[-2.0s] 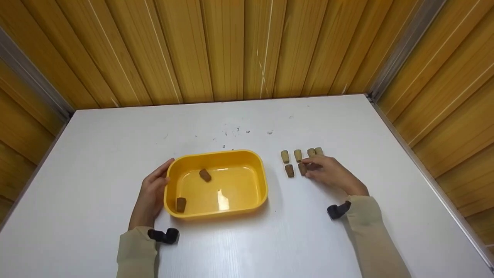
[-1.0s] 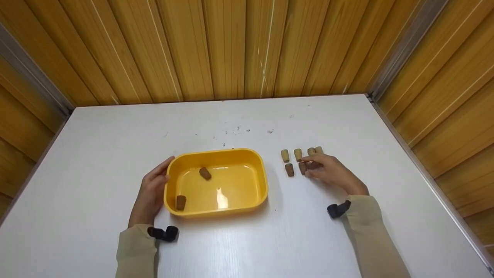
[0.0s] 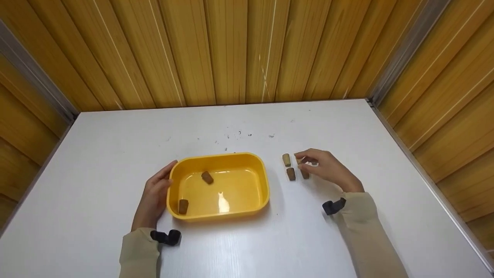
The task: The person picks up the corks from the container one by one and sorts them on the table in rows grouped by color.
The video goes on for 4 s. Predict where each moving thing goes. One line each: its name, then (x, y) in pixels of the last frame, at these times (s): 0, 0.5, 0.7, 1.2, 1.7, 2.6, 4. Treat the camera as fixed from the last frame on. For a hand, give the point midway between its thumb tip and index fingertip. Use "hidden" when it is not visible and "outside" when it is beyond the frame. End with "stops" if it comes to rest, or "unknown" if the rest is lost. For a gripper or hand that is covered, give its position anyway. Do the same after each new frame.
right hand: (301, 165) (283, 156) (275, 155) (253, 156) (231, 161) (210, 182) (220, 184)

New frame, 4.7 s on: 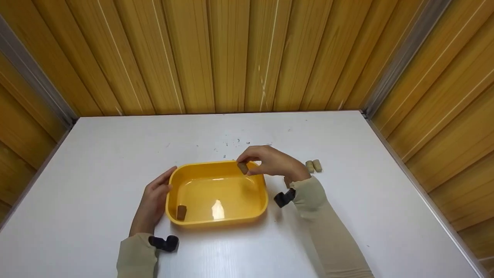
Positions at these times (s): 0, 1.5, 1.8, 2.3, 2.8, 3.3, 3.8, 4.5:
dark brown cork: (243, 168) (309, 176) (313, 178) stops
right hand: (247, 172) (313, 178) (317, 180) (320, 181) (319, 181) (319, 179) (312, 171) (277, 163)

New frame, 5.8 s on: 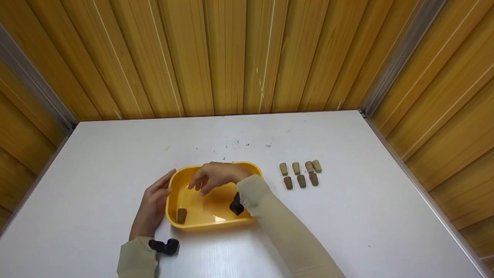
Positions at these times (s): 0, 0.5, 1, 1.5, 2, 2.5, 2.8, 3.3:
dark brown cork: (181, 215) (181, 215) (181, 215) (181, 216) (185, 212) (195, 203) (200, 197) (215, 179)
right hand: (200, 195) (191, 206) (187, 212) (187, 217) (193, 210) (200, 203) (203, 197) (216, 180)

